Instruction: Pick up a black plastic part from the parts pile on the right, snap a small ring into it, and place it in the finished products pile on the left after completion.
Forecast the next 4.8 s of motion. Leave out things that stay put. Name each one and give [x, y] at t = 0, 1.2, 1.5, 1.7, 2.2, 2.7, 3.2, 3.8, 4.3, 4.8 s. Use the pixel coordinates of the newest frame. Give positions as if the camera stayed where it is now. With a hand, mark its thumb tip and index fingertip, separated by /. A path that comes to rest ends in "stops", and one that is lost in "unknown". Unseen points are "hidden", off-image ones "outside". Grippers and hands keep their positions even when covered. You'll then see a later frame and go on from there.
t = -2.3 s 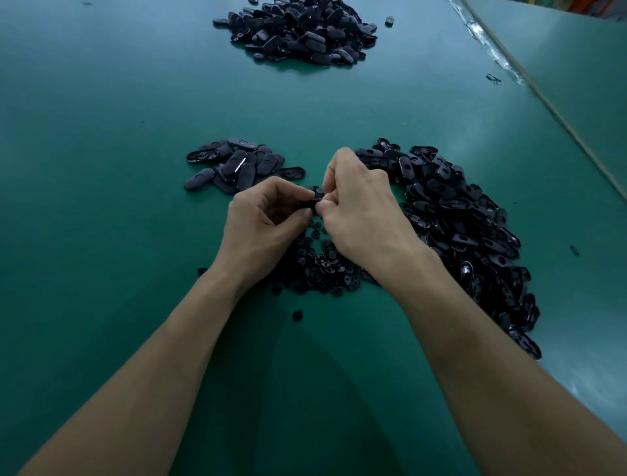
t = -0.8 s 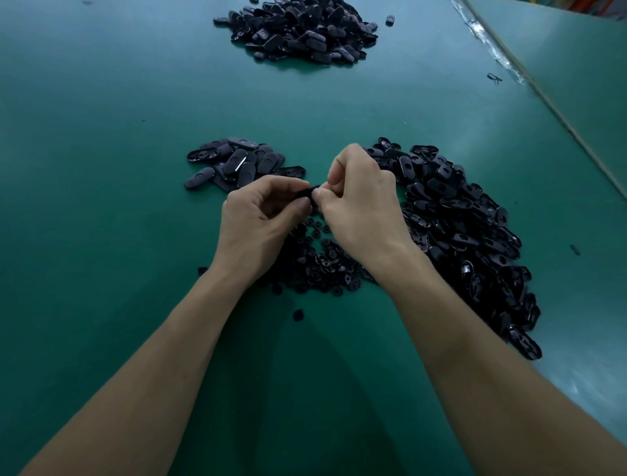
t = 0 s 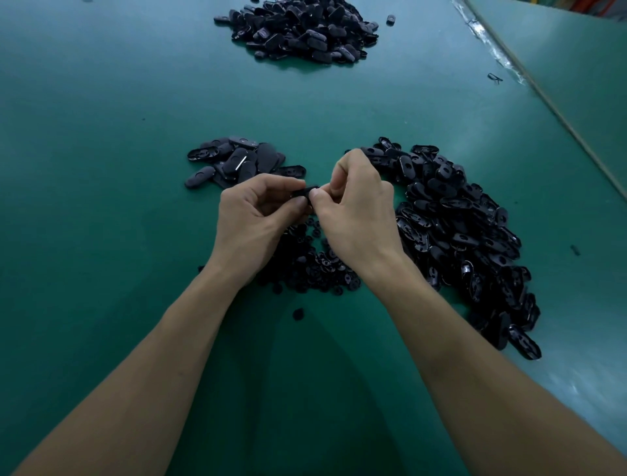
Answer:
left hand: [303, 203]/[304, 187] [307, 204]/[301, 188] [309, 208]/[305, 192] [310, 205]/[304, 193] [314, 202]/[308, 198] [310, 207]/[303, 195] [302, 199]/[297, 177] [300, 196]/[291, 179] [300, 198]/[293, 183] [303, 203]/[295, 187]
right hand: [318, 187]/[335, 188] [317, 194]/[324, 193] [323, 194]/[327, 190] [321, 194]/[319, 190] [307, 193]/[308, 189] [317, 195]/[316, 188] [315, 194]/[311, 191] [311, 195]/[308, 179] [309, 194]/[303, 189] [312, 191]/[307, 185]

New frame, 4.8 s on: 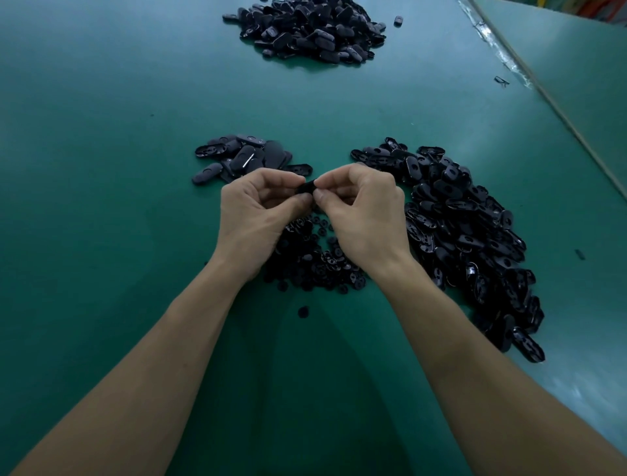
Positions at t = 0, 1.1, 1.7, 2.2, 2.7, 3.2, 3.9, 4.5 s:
black oval plastic part: [307, 187] [310, 193] [311, 193] [300, 182] [248, 154] stops
black oval plastic part: hidden hidden hidden hidden hidden hidden [368, 180] [317, 193]
left hand: [310, 201]/[303, 185] [310, 198]/[301, 182] [314, 202]/[307, 185] [298, 188]/[290, 176] [271, 182]/[234, 142] [287, 183]/[290, 171] [292, 185]/[293, 176] [306, 189]/[307, 181]
right hand: [320, 189]/[315, 183] [323, 195]/[317, 173] [323, 195]/[318, 188] [341, 190]/[332, 172] [369, 176]/[363, 156] [374, 171]/[367, 160] [367, 185]/[369, 181] [326, 200]/[326, 192]

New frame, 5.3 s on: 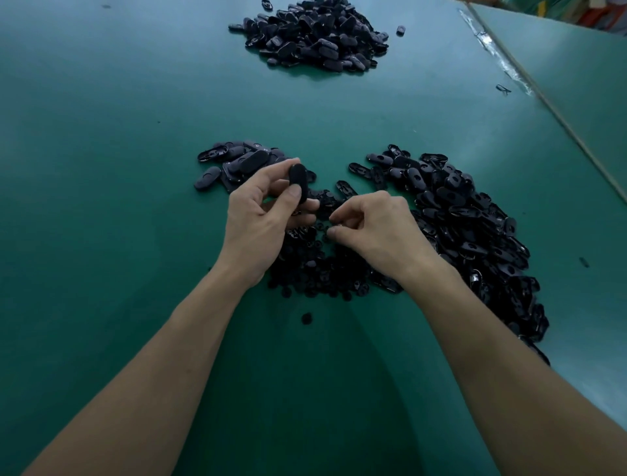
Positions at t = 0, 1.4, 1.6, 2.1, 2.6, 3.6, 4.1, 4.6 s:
black oval plastic part: [298, 183] [313, 192] [311, 196] [314, 200] stops
left hand: [294, 187]/[299, 162] [309, 200]/[311, 180] [311, 205]/[314, 182] [313, 207]/[316, 187] [316, 211]/[323, 191] [322, 211]/[319, 197] [318, 208]/[318, 194] [323, 211]/[320, 196]
right hand: [326, 231]/[328, 220] [335, 199]/[331, 191] [324, 199]/[319, 194] [329, 198]/[319, 192] [329, 195]/[336, 190] [330, 202]/[320, 198] [330, 201]/[331, 196] [332, 201]/[327, 197]

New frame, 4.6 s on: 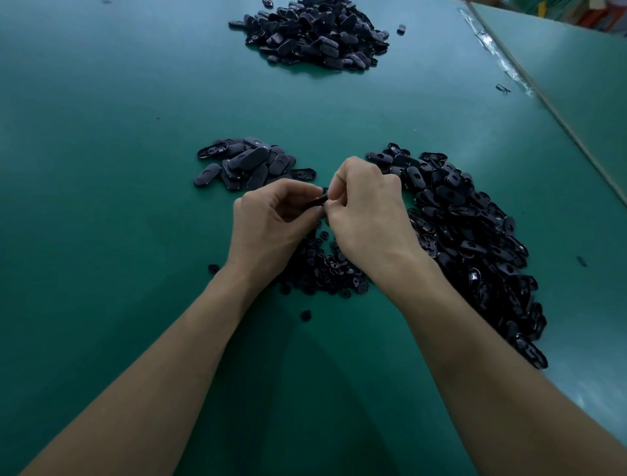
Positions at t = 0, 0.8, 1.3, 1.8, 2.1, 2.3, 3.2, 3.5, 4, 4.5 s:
black oval plastic part: [317, 200] [314, 198] [312, 196] [312, 196] [317, 194] [310, 195] [316, 199] [316, 198] [300, 179] [250, 161]
left hand: [323, 208]/[321, 193] [319, 210]/[310, 184] [314, 204]/[309, 183] [318, 206]/[317, 186] [315, 202]/[313, 190] [314, 203]/[312, 187] [319, 207]/[312, 189] [317, 206]/[312, 185] [296, 185]/[289, 176] [277, 184]/[241, 146]
right hand: [332, 199]/[328, 194] [327, 203]/[322, 199] [322, 201]/[318, 196] [327, 193]/[321, 195] [323, 202]/[313, 198] [324, 201]/[315, 193] [325, 202]/[324, 199] [325, 202]/[323, 198] [368, 179]/[359, 167] [342, 188]/[350, 191]

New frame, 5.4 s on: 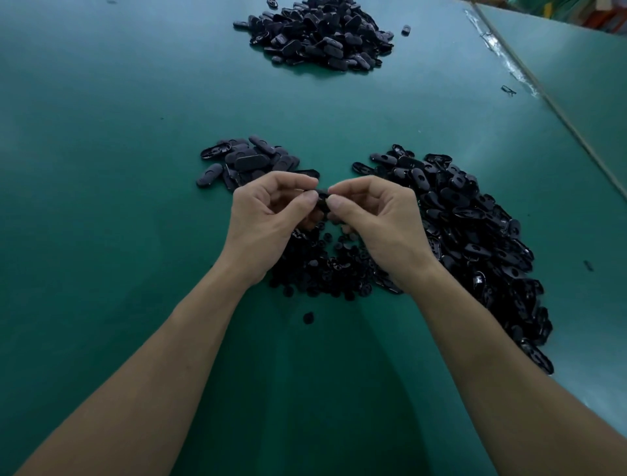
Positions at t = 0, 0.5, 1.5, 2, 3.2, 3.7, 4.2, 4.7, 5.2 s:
black oval plastic part: [322, 199] [318, 188] [309, 190] [321, 198] [319, 192] [319, 194] [316, 195] stops
right hand: [326, 203]/[329, 193] [354, 184]/[347, 176] [329, 214]/[333, 204] [339, 206]/[335, 199] [339, 187]/[339, 178] [332, 190]/[326, 183] [329, 194]/[325, 190] [331, 194]/[320, 192] [325, 196]/[318, 190]

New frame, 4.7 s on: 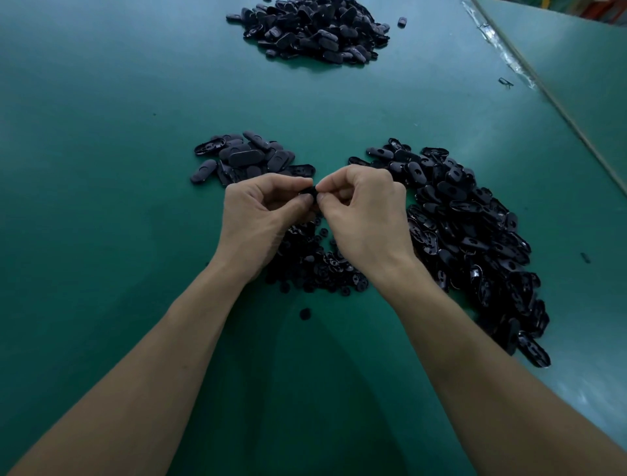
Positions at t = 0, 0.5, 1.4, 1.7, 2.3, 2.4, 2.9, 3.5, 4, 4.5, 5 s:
black oval plastic part: [310, 192] [306, 190] [310, 192] [311, 192] [312, 194] [311, 193] [285, 168] [263, 162] [243, 157] stops
black oval plastic part: [359, 163] [359, 163] [359, 163] [359, 163] [359, 163] [359, 163] [359, 163] [355, 175] [353, 174] [322, 187] [317, 187]
left hand: [308, 201]/[310, 186] [309, 201]/[309, 181] [311, 197]/[308, 181] [313, 199]/[309, 179] [314, 203]/[311, 186] [313, 201]/[310, 188] [279, 176]/[277, 160] [282, 180]/[274, 152] [304, 186]/[301, 175] [306, 190]/[306, 185] [314, 191]/[312, 180]
right hand: [326, 189]/[315, 187] [320, 191]/[313, 185] [323, 194]/[320, 176] [321, 197]/[322, 190] [323, 196]/[324, 193] [321, 198]/[322, 193] [381, 171]/[374, 148] [366, 175]/[366, 177] [364, 166]/[353, 165] [321, 202]/[319, 185] [327, 193]/[319, 186]

